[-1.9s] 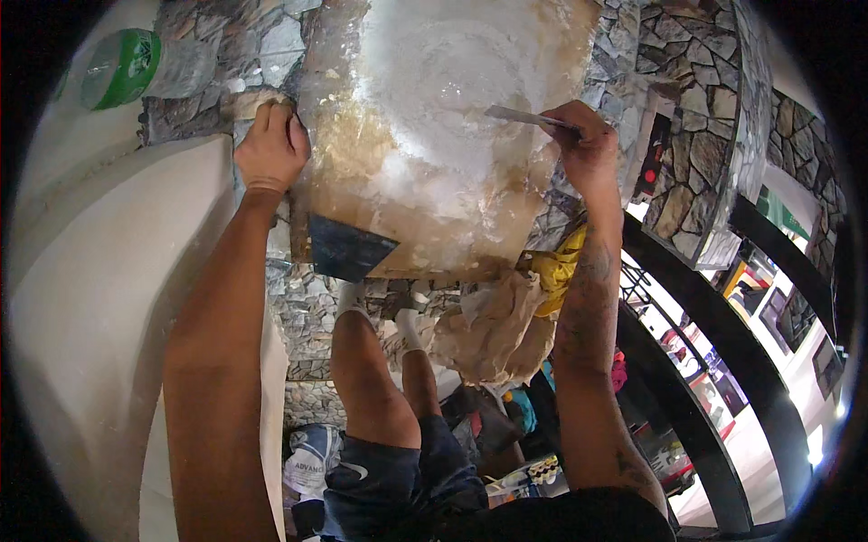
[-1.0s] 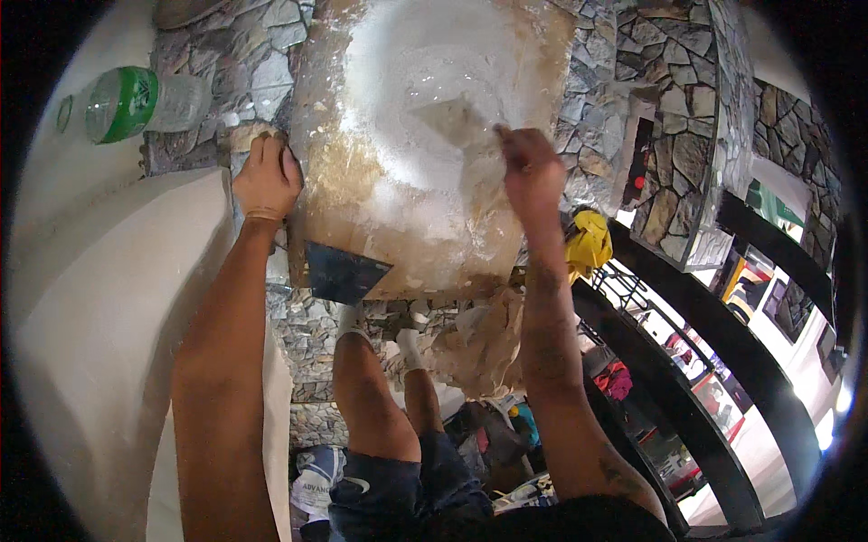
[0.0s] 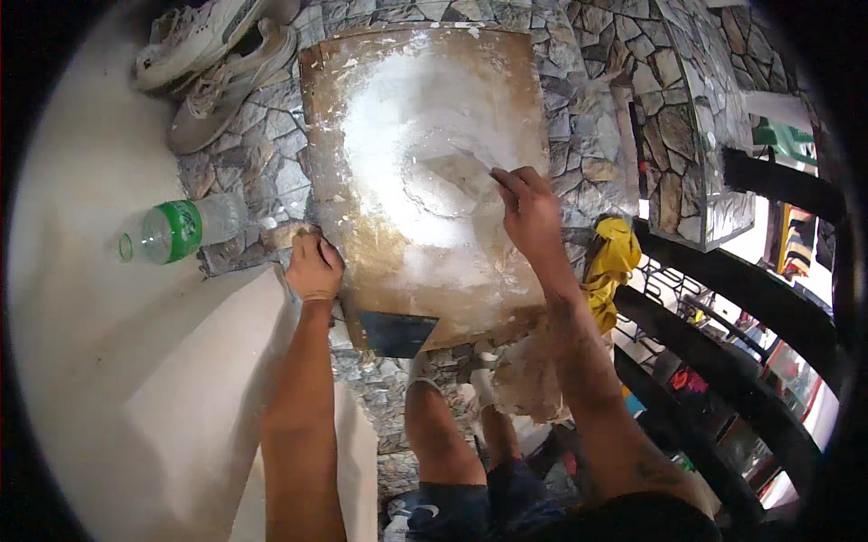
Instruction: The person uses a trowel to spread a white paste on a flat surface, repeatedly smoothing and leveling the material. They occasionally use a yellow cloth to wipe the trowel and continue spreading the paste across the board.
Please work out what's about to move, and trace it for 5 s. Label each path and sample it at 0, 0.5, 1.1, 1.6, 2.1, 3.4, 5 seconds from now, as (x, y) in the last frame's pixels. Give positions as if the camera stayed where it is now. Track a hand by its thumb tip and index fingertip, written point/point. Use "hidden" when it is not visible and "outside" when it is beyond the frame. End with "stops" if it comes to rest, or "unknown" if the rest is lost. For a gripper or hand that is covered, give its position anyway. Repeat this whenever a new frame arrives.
large blue steel scraper: (488, 171) (474, 180) (450, 197) (453, 179) (462, 150) (475, 137) (480, 164)
right hand: (503, 196)/(495, 177) (496, 206)/(492, 187) (494, 213)/(482, 194) (492, 196)/(474, 175) (499, 168)/(482, 152) (499, 152)/(489, 142) (505, 189)/(494, 173)

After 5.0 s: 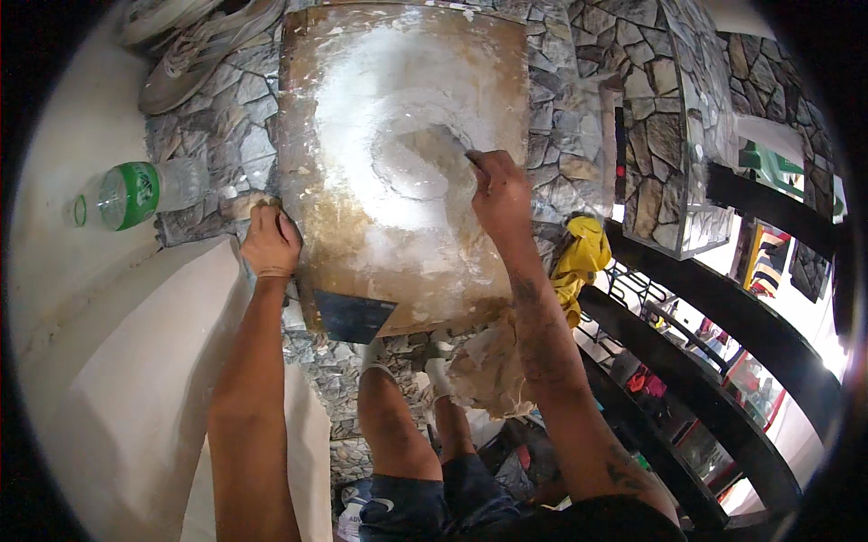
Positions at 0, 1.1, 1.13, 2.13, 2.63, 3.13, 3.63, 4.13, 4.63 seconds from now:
large blue steel scraper: (461, 146) (489, 155) (488, 158) (474, 167) (451, 157) (436, 174) (453, 177) (456, 166) (447, 164)
right hand: (484, 174)/(474, 157) (489, 193)/(491, 171) (489, 194)/(491, 172) (504, 181)/(504, 170) (467, 174)/(485, 163) (449, 194)/(467, 187) (465, 197)/(481, 189) (468, 182)/(483, 175) (460, 186)/(473, 179)

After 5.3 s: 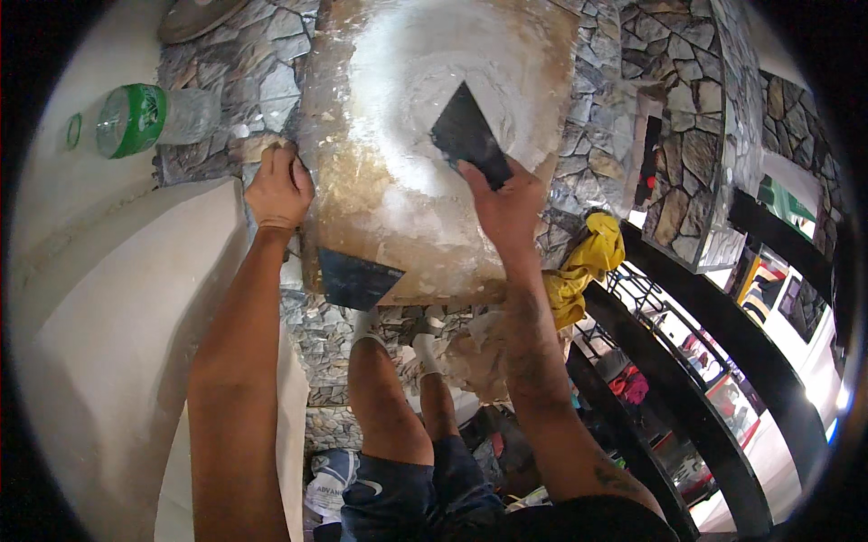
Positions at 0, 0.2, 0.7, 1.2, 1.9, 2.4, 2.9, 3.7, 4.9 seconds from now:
large blue steel scraper: (468, 133) (466, 129) (469, 125) (480, 123) (467, 110) (464, 99) (461, 91) (496, 94) (499, 89)
right hand: (467, 167)/(480, 166) (465, 161)/(478, 160) (464, 158)/(477, 158) (472, 155)/(483, 157) (451, 142)/(461, 151) (445, 131)/(459, 143) (443, 115)/(462, 130) (472, 108)/(491, 125) (521, 110)/(526, 101)

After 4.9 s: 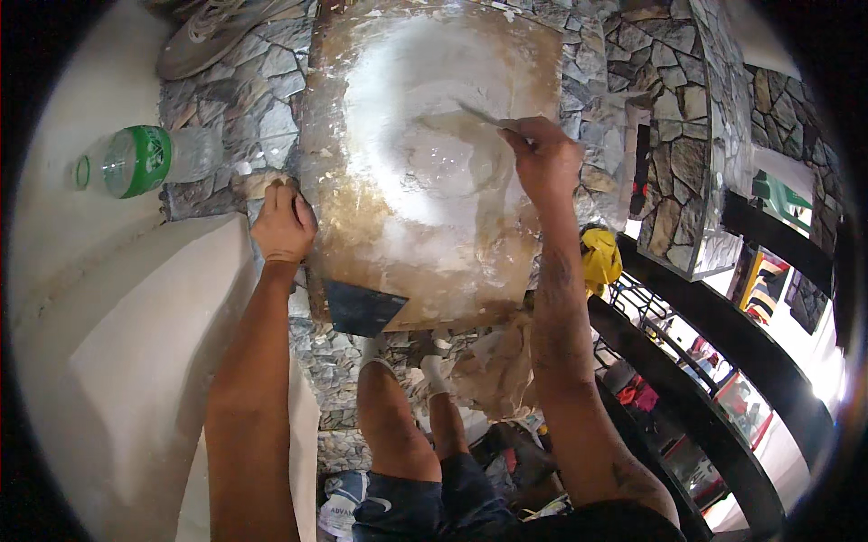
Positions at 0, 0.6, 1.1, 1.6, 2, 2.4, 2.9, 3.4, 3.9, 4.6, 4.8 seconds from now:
large blue steel scraper: (486, 117) (488, 136) (496, 160) (510, 157) (511, 174) (530, 243) (526, 290) (577, 313) (581, 317) (583, 304) (547, 284)
left hand: (299, 199)/(294, 194) (298, 198)/(291, 192) (298, 197)/(291, 192) (299, 195)/(293, 193) (300, 204)/(287, 199) (366, 314)/(357, 313) (426, 290)/(428, 282) (422, 464)/(415, 431) (322, 410)/(314, 388) (287, 369)/(281, 349) (271, 349)/(262, 305)
right hand: (508, 136)/(513, 127) (510, 157)/(502, 142) (505, 179)/(505, 169) (505, 191)/(512, 190) (505, 200)/(513, 182) (508, 271)/(515, 248) (514, 319)/(511, 310) (559, 338)/(561, 328) (569, 342)/(569, 333) (571, 334)/(571, 326) (542, 319)/(542, 310)

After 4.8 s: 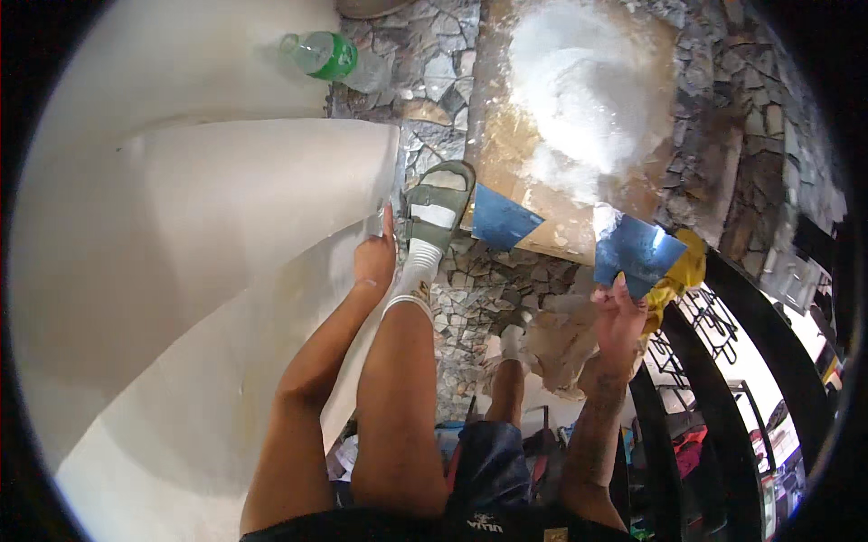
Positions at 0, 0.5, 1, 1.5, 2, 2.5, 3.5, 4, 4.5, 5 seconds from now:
large blue steel scraper: (635, 251) (626, 215) (666, 175) (667, 168) (666, 170) (617, 120) (649, 123) (673, 100) (638, 78) (622, 75)
small blue steel scraper: (502, 218) (502, 218) (487, 214) (505, 215) (543, 167) (597, 99) (589, 90) (535, 229) (517, 227) (512, 227)
left hand: (382, 249)/(389, 207) (409, 241)/(412, 234) (523, 232)/(535, 220) (523, 252)/(547, 233) (554, 218)/(555, 209) (593, 101)/(585, 92) (575, 99)/(568, 91) (530, 215)/(529, 212) (511, 222)/(506, 213) (508, 222)/(504, 213)
right hand: (624, 281)/(626, 275) (605, 235)/(612, 223) (653, 196)/(654, 189) (657, 192)/(658, 183) (648, 189)/(648, 188) (611, 148)/(614, 141) (639, 151)/(657, 135) (688, 108)/(696, 103) (638, 72)/(640, 60) (627, 83)/(626, 71)

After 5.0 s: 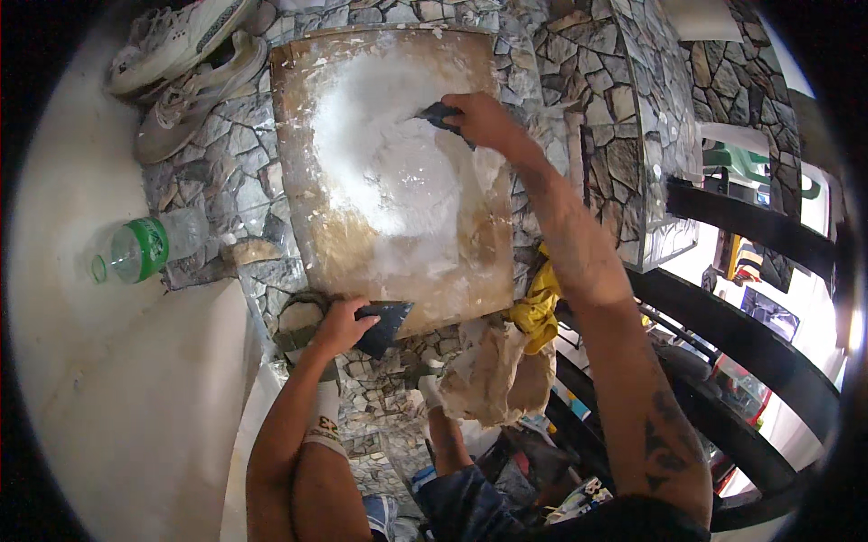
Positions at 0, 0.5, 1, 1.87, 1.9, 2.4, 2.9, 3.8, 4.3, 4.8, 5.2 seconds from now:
large blue steel scraper: (442, 118) (425, 135) (463, 133) (487, 153) (486, 153) (424, 177) (509, 216) (442, 165) (440, 152) (430, 180) (430, 166)
right hand: (449, 125)/(445, 111) (464, 149)/(459, 139) (477, 132)/(482, 117) (499, 145)/(506, 138) (497, 147)/(505, 139) (442, 183)/(442, 173) (514, 214)/(519, 209) (477, 176)/(466, 163) (472, 164)/(449, 152) (462, 188)/(448, 181) (460, 171)/(444, 168)

